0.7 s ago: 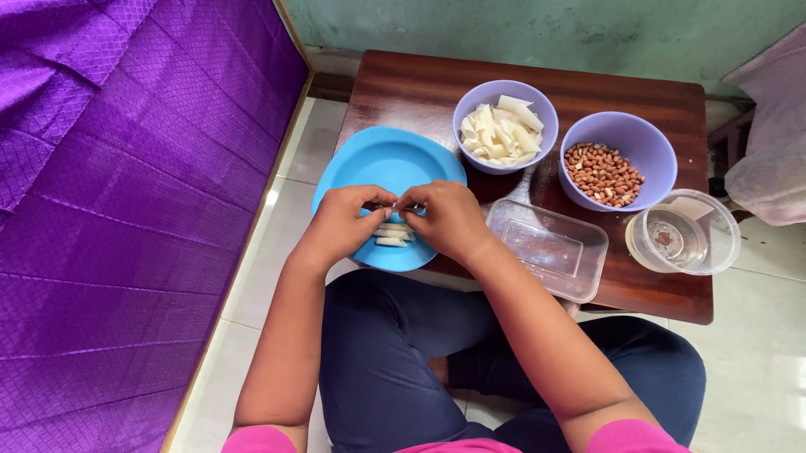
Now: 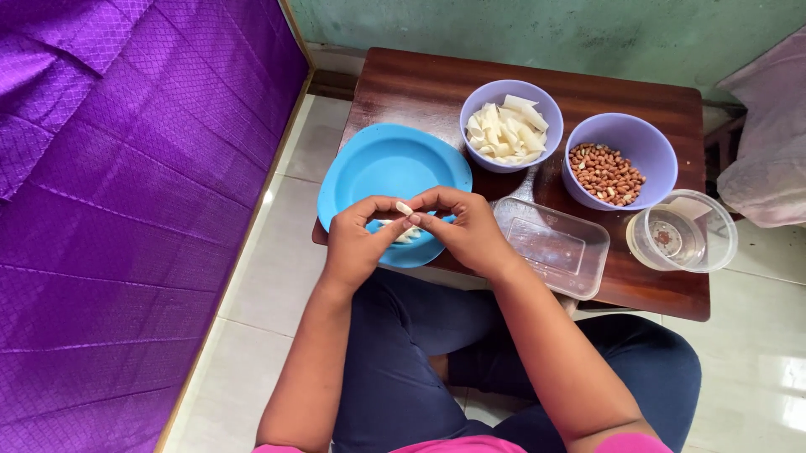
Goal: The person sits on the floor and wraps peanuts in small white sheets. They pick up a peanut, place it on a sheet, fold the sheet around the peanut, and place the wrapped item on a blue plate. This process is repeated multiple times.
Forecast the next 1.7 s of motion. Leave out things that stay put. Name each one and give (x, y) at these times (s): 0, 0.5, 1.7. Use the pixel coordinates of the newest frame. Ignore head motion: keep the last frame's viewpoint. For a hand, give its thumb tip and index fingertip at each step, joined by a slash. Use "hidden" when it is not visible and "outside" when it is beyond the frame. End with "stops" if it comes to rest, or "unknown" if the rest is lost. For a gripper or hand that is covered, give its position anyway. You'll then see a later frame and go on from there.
small white sheet rolled around a peanut: (405, 211) (411, 220) (405, 191)
left hand: (412, 225)/(408, 208) (416, 228)/(415, 217) (398, 188)/(399, 189)
right hand: (412, 220)/(408, 208) (418, 230)/(418, 216) (418, 194)/(416, 187)

